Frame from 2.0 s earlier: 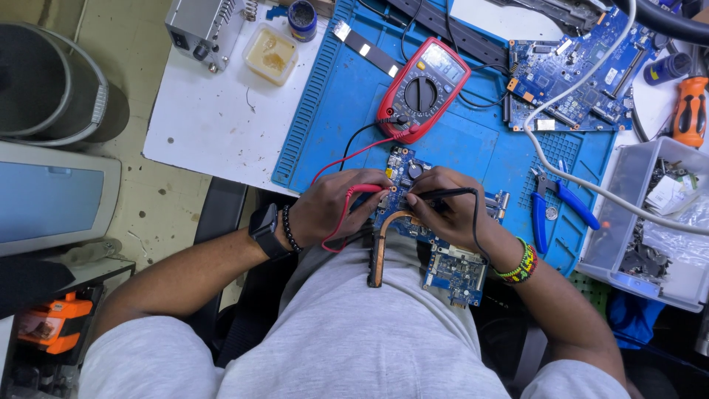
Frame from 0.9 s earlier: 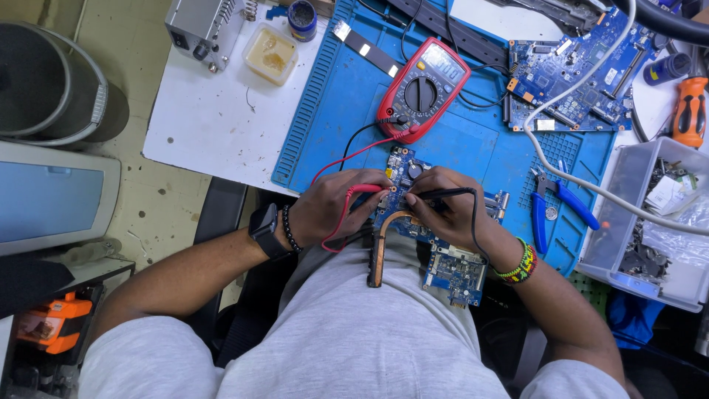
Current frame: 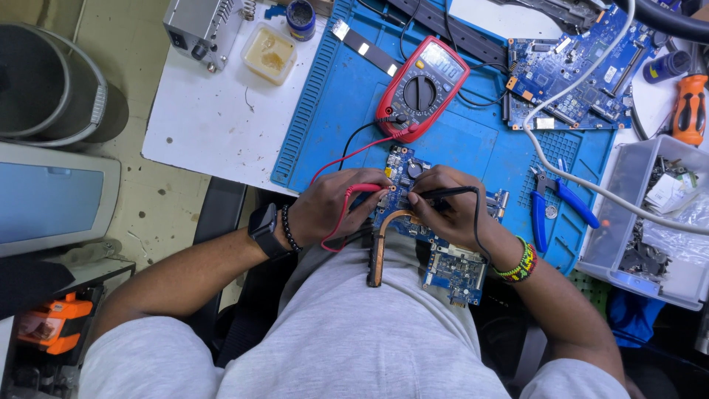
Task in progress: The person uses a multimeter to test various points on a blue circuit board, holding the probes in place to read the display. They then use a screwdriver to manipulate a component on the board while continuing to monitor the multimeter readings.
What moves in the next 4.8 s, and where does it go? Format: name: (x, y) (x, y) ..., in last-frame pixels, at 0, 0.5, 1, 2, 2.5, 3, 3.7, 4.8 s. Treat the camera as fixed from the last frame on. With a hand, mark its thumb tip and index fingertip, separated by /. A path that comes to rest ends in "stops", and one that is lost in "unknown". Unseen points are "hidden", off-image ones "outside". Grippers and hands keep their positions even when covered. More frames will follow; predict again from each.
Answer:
black multimeter probe: (436, 193) (436, 193) (435, 193) (436, 193) (434, 193) (434, 193) (433, 196) (511, 212)
right hand: (409, 194)/(413, 192) (409, 195)/(413, 193) (409, 195)/(411, 192) (408, 194)/(411, 193) (407, 193)/(410, 193) (406, 194)/(410, 192) (405, 198)/(408, 198) (490, 206)/(490, 206)

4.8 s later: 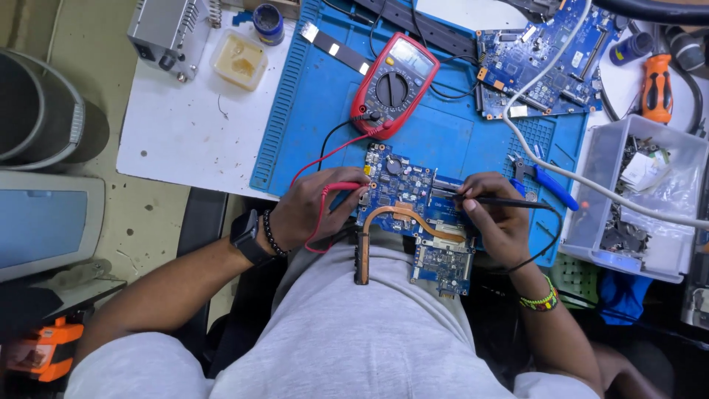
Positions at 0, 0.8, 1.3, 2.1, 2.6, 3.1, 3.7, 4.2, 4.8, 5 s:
black multimeter probe: (490, 201) (469, 198) (466, 193) (464, 195) (465, 194) (463, 193) (466, 193) (460, 189) stops
right hand: (468, 197)/(469, 196) (445, 194)/(446, 192) (441, 193)/(442, 192) (440, 194)/(442, 194) (440, 192)/(440, 194) (439, 192)/(441, 193) (441, 193)/(442, 193) (432, 189)/(434, 189) stops

